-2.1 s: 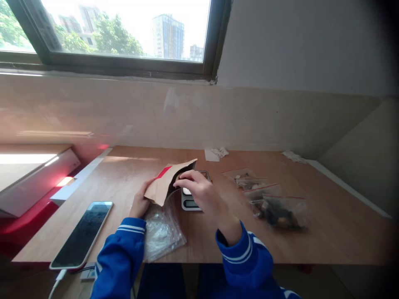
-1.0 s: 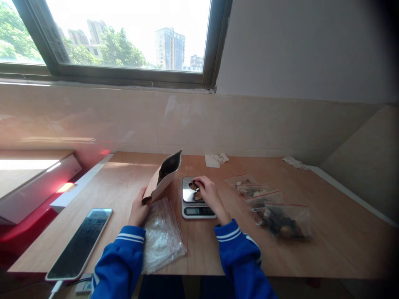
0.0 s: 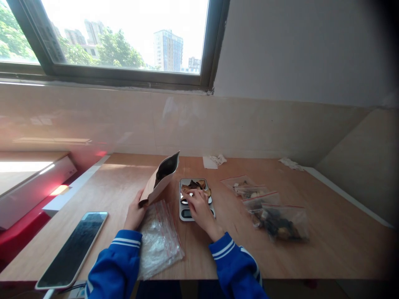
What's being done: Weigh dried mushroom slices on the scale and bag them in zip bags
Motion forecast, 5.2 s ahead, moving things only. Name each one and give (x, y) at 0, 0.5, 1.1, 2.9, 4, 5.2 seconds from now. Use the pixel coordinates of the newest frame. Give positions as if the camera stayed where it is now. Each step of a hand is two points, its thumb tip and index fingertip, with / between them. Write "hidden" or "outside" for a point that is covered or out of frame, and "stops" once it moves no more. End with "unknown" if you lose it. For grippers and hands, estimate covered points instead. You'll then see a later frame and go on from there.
brown paper pouch with red label: (160, 179) (161, 179) (160, 179) (166, 195) (161, 179) (161, 179)
right hand: (191, 201)/(181, 193) (203, 190)/(197, 184) (201, 187)/(199, 188) unknown

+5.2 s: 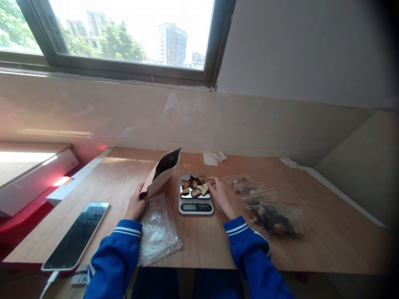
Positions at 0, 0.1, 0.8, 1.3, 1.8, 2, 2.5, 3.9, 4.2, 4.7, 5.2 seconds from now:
brown paper pouch with red label: (161, 174) (161, 174) (161, 173) (154, 170) (152, 166) (156, 169) (158, 159) stops
clear zip bag with red seal: hidden hidden hidden hidden hidden hidden hidden (181, 192) (171, 188) (170, 190) (174, 189)
left hand: (149, 194)/(149, 182) (149, 195)/(148, 182) (149, 194)/(149, 182) (145, 192)/(139, 181) (145, 192)/(125, 174) (151, 191)/(129, 174) (148, 172)/(144, 163) (167, 192)/(171, 185) (161, 186)/(164, 177) (161, 191)/(163, 180) (167, 195)/(166, 182)
right hand: (209, 183)/(208, 180) (207, 183)/(207, 180) (199, 184)/(194, 181) (215, 187)/(209, 183) (225, 194)/(217, 190) (225, 194)/(217, 190) (224, 195)/(216, 192) (197, 196)/(194, 197) (204, 195)/(202, 187) (208, 186)/(205, 184) (198, 183)/(192, 180)

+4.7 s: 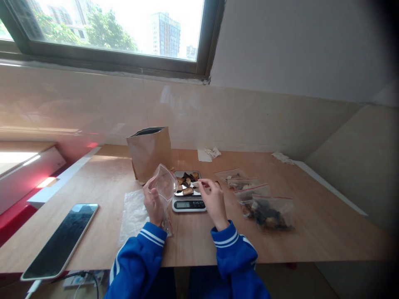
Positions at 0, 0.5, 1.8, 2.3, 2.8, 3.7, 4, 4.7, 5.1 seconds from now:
bunch of dried mushroom slices: (186, 183) (186, 183) (174, 185) (180, 181) (182, 180) (166, 165) (168, 169) (190, 178) (186, 171)
right hand: (201, 183)/(198, 181) (190, 181)/(185, 178) (169, 186)/(163, 172) (186, 175)/(180, 168) (178, 185)/(179, 178) (165, 168)/(165, 163) (165, 173)/(165, 165) (191, 177)/(188, 170) (189, 174)/(186, 171)

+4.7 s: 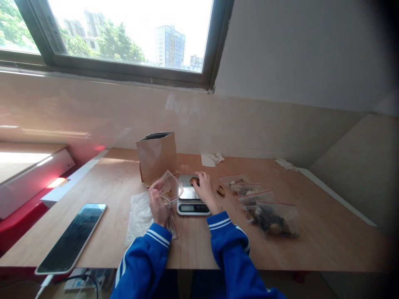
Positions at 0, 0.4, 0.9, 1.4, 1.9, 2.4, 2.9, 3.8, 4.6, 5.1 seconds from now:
clear zip bag with red seal: (168, 192) (167, 192) (164, 192) (176, 195) (199, 207) (207, 218) (199, 216) stops
bunch of dried mushroom slices: (195, 181) (191, 175) (164, 192) (178, 203) (199, 214) (208, 224) (196, 219) stops
right hand: (196, 181)/(192, 174) (194, 178)/(192, 175) (178, 179)/(175, 176) (187, 203)/(188, 192) (228, 198)/(221, 198) (220, 206)/(217, 204) (226, 207)/(223, 206) (226, 207)/(221, 207) (219, 209)/(215, 206) (221, 208)/(220, 209)

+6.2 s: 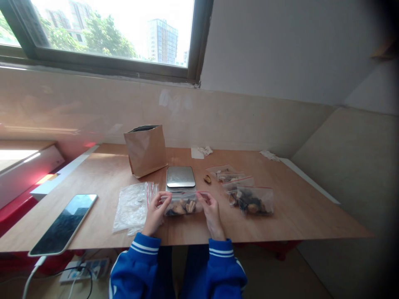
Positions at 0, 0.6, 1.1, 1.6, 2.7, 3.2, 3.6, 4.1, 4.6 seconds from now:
left hand: (170, 197)/(171, 196) (172, 199)/(173, 198) (172, 199)/(172, 199) (175, 203)/(177, 201) (176, 203)/(177, 203) (179, 206)/(180, 205) (179, 204)/(180, 204) (179, 201)/(180, 200) (180, 201)/(180, 200)
right hand: (198, 194)/(197, 192) (195, 201)/(193, 198) (194, 199)/(194, 199) (194, 200)/(191, 199) (191, 201)/(188, 199) (187, 204)/(186, 195) (185, 205)/(183, 203) (185, 200)/(184, 200) (184, 200)/(183, 199)

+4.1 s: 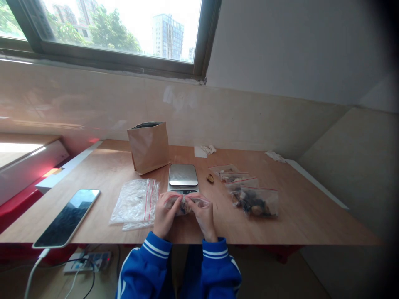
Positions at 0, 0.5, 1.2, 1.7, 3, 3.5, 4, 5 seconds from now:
brown paper pouch with red label: (149, 147) (149, 147) (149, 147) (149, 147) (149, 147) (149, 147) (148, 147) (154, 166)
clear zip bag with red seal: (183, 205) (185, 205) (187, 206) (196, 205) (214, 181) (214, 181) (214, 181) (207, 170)
bunch of dried mushroom slices: (183, 208) (184, 208) (185, 208) (193, 212) (210, 196) (210, 196) (210, 191) (210, 181)
dark-edged dried mushroom slice: (211, 179) (211, 179) (211, 179) (211, 179) (208, 176) (216, 198) (199, 173) (182, 178)
left hand: (181, 199)/(182, 198) (182, 199)/(183, 199) (179, 197)/(180, 199) (164, 189)/(182, 196) (155, 192)/(163, 198) (143, 178)/(124, 170) (144, 168)/(137, 162) (141, 172)/(140, 168)
right hand: (187, 199)/(187, 198) (186, 199)/(185, 197) (193, 194)/(188, 202) (225, 189)/(206, 201) (209, 170)/(210, 165) (211, 197)/(207, 192) (199, 175)/(196, 169) (218, 176)/(212, 176)

